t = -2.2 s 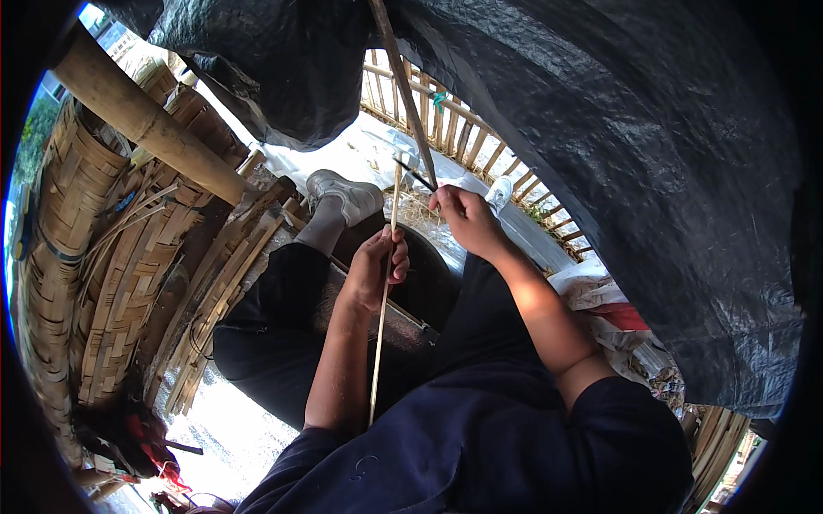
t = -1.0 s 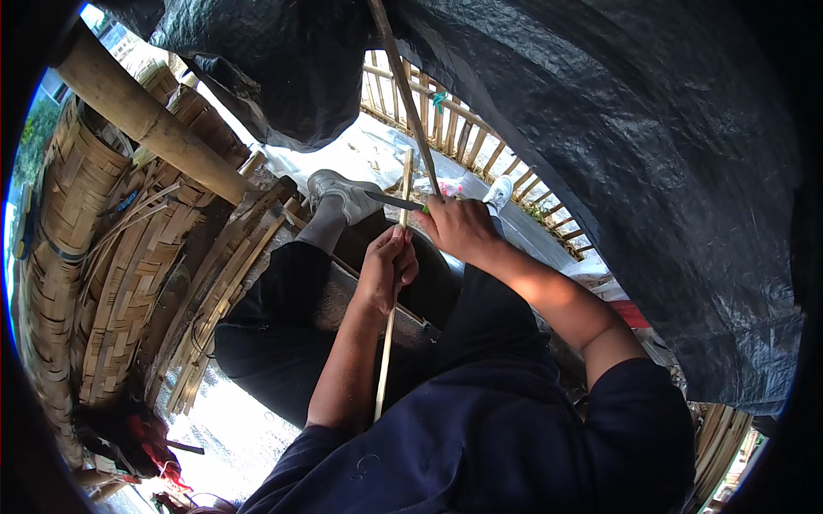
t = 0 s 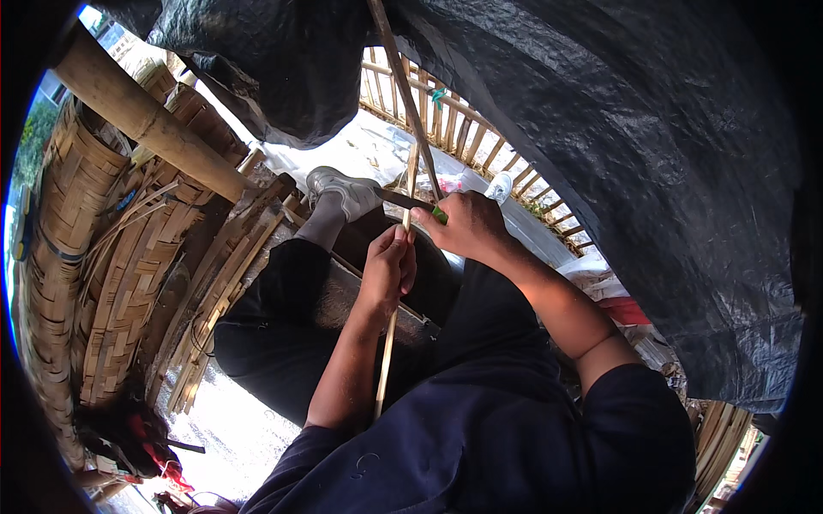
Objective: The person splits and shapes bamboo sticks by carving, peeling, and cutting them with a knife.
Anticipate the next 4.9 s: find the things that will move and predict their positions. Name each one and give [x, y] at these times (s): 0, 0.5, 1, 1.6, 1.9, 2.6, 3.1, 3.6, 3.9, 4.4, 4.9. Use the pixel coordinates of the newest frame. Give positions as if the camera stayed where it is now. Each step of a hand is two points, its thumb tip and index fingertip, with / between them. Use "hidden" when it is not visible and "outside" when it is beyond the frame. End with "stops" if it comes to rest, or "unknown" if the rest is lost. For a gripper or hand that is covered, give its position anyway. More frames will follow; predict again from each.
thin bamboo stick: [397, 278] [406, 276] [405, 277] [414, 276] [403, 276] [414, 279] [416, 288] [399, 279] [406, 278] [411, 278] [440, 284]
knife with green handle: [430, 209] [430, 199] [423, 216] [439, 202] [433, 217] [440, 188] [449, 169] [463, 178] [422, 227] stops
left hand: [404, 229]/[412, 243] [415, 232]/[424, 241] [417, 235]/[424, 242] [421, 239]/[427, 245] [409, 238]/[413, 243] [419, 244]/[420, 250] [426, 250]/[426, 257] [403, 232]/[414, 241] [407, 232]/[418, 247] [414, 234]/[427, 249] [439, 242]/[446, 264]
right hand: [419, 213]/[448, 218] [437, 187]/[455, 209] [439, 196]/[455, 211] [458, 185]/[472, 205] [448, 203]/[459, 222] [449, 189]/[462, 206] [454, 173]/[469, 191] [461, 182]/[469, 193] [431, 230]/[447, 230] [430, 241]/[447, 229] [462, 177]/[475, 178]

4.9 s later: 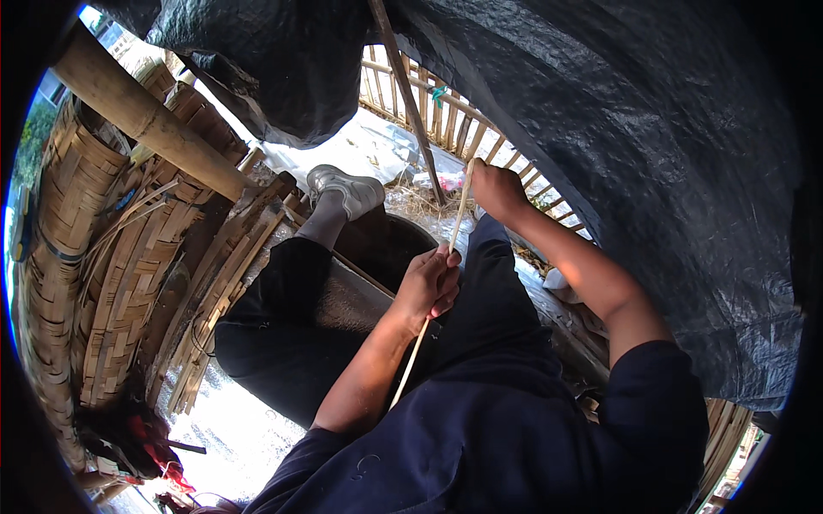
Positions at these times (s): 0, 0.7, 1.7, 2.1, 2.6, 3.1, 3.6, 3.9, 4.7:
thin bamboo stick: [441, 283] [416, 285] [411, 286] [407, 285] [404, 287] [399, 292] [390, 286] [372, 270] [381, 277]
knife with green handle: [425, 228] [429, 222] [435, 190] [426, 189] [434, 188] [432, 194] [408, 185] [399, 164] [452, 166]
left hand: [439, 241]/[447, 263] [415, 232]/[429, 250] [413, 231]/[423, 249] [413, 229]/[421, 246] [406, 228]/[415, 245] [407, 228]/[415, 248] [387, 223]/[401, 246] [373, 209]/[396, 210] [387, 194]/[401, 203]
right hand: [461, 176]/[474, 177] [443, 225]/[451, 217] [437, 203]/[445, 195] [435, 200]/[445, 193] [438, 196]/[444, 190] [453, 195]/[454, 192] [420, 188]/[424, 184] [404, 173]/[414, 169] [425, 174]/[431, 176]

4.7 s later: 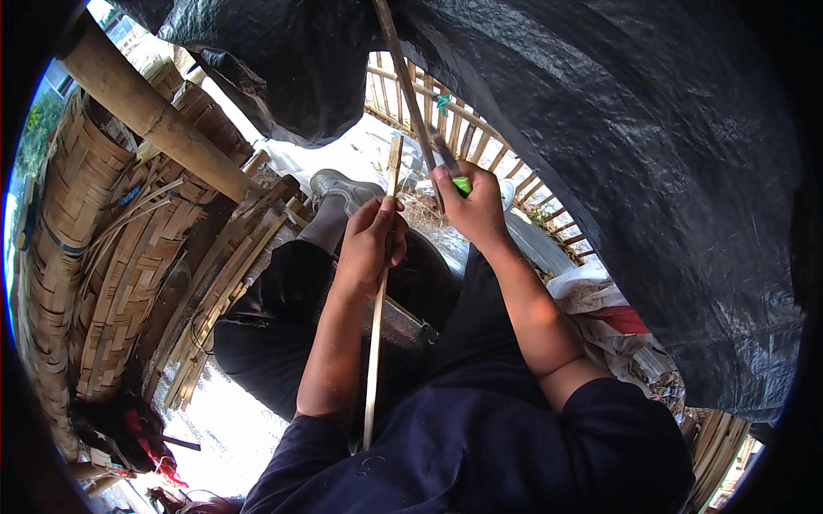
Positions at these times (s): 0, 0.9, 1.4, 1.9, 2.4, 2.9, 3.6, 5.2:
thin bamboo stick: [382, 280] [399, 297] [377, 303] [389, 308] [390, 304] [389, 302] [378, 299] [386, 305]
knife with green handle: [455, 173] [432, 195] [483, 169] [431, 192] [434, 191] [437, 186] [467, 176] [426, 205]
left hand: [391, 199]/[404, 208] [412, 220]/[424, 234] [384, 227]/[394, 236] [401, 228]/[412, 241] [403, 228]/[415, 240] [403, 228]/[414, 240] [386, 223]/[396, 233] [393, 226]/[403, 245]
right hand: [428, 181]/[434, 182] [439, 192]/[448, 189] [468, 182]/[473, 180] [408, 200]/[431, 209] [415, 203]/[428, 208] [420, 202]/[429, 206] [446, 182]/[450, 189] [411, 210]/[428, 215]

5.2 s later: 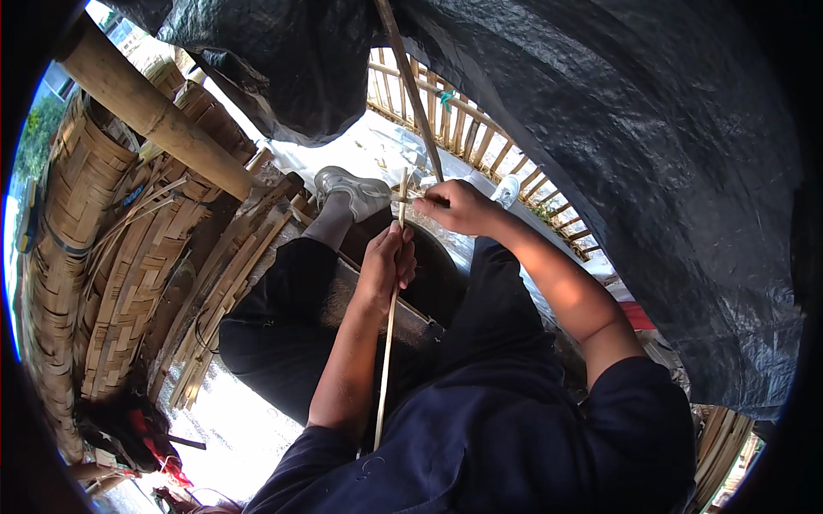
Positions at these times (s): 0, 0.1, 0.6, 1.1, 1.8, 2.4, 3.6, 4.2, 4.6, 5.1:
thin bamboo stick: [392, 302] [396, 300] [402, 300] [403, 307] [407, 306] [407, 305] [397, 334] [407, 328] [408, 337] [407, 344]
knife with green handle: [431, 202] [419, 204] [420, 206] [454, 191] [444, 216] [439, 213] [438, 256] [441, 249] [424, 291] [427, 276]
left hand: [398, 223]/[409, 242] [401, 221]/[412, 238] [411, 225]/[419, 245] [413, 230]/[421, 247] [415, 230]/[424, 252] [413, 231]/[422, 252] [422, 271]/[431, 279] [418, 290]/[424, 303] [421, 299]/[426, 316] [418, 308]/[418, 326]
right hand: [416, 207]/[433, 212] [417, 210]/[441, 225] [421, 198]/[450, 210] [460, 177]/[459, 195] [440, 189]/[448, 218] [428, 220]/[457, 223] [426, 257]/[438, 270] [434, 251]/[441, 260] [432, 300]/[441, 298] [431, 279]/[438, 277]

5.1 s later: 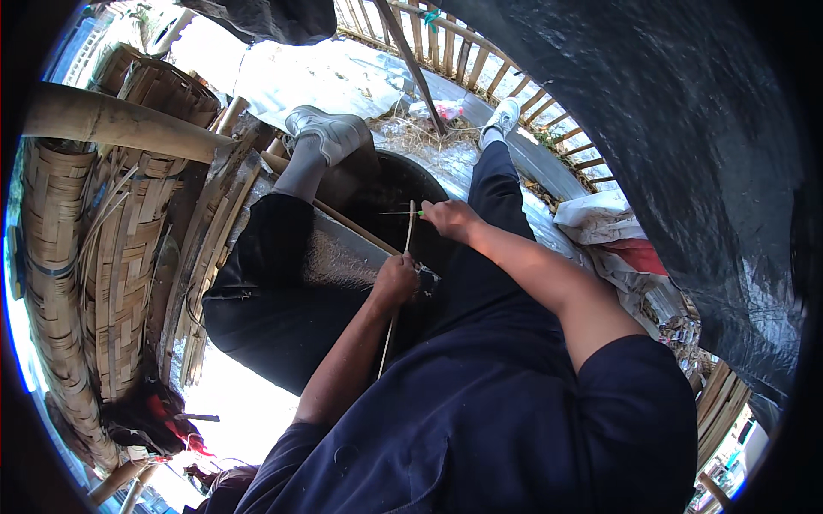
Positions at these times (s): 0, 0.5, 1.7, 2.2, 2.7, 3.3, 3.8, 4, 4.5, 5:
thin bamboo stick: [397, 293] [393, 309] [396, 262] [431, 282] [414, 268] [419, 276] [408, 265] [399, 238] [421, 196] [411, 222]
knife with green handle: [417, 213] [421, 229] [441, 186] [443, 192] [443, 192] [445, 193] [457, 188] [462, 161] [460, 119] [475, 93]
left hand: [407, 253]/[409, 271] [410, 255]/[411, 273] [416, 210]/[426, 215] [447, 246]/[451, 248] [429, 230]/[430, 237] [434, 243]/[433, 244] [424, 230]/[422, 239] [410, 196]/[415, 211] [425, 183]/[435, 203] [340, 149]/[380, 167]
right hand: [421, 217]/[429, 213] [433, 230]/[435, 226] [452, 190]/[452, 186] [455, 193]/[456, 191] [450, 197]/[453, 195] [457, 195]/[456, 193] [456, 187]/[459, 182] [461, 166]/[468, 169] [435, 134]/[450, 136] [451, 106]/[461, 115]

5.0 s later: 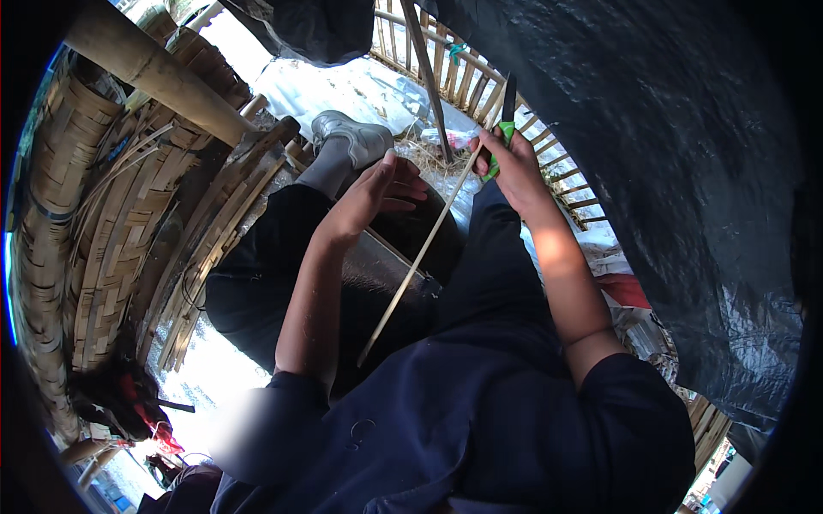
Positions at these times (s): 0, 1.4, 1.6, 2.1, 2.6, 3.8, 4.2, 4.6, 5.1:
thin bamboo stick: [436, 229] [433, 167] [416, 158] [440, 131] [440, 137] [413, 145] [438, 169] [431, 161] [422, 201]
knife with green handle: [507, 125] [461, 198] [480, 145] [483, 181] [466, 160] [434, 174] [523, 150] [459, 155] [463, 141]
left hand: [391, 151]/[417, 175] [441, 138]/[442, 145] [437, 115]/[441, 123] [366, 251]/[376, 255] [403, 155]/[415, 161] [446, 160]/[450, 159] [445, 154]/[448, 164] [426, 170]/[430, 183] [428, 187]/[422, 197]
right hand: [486, 133]/[492, 141] [459, 220]/[444, 222] [464, 153]/[449, 161] [504, 160]/[488, 207] [473, 155]/[450, 164] [478, 160]/[478, 185] [521, 152]/[512, 164] [465, 163]/[471, 164] [468, 151]/[469, 146]

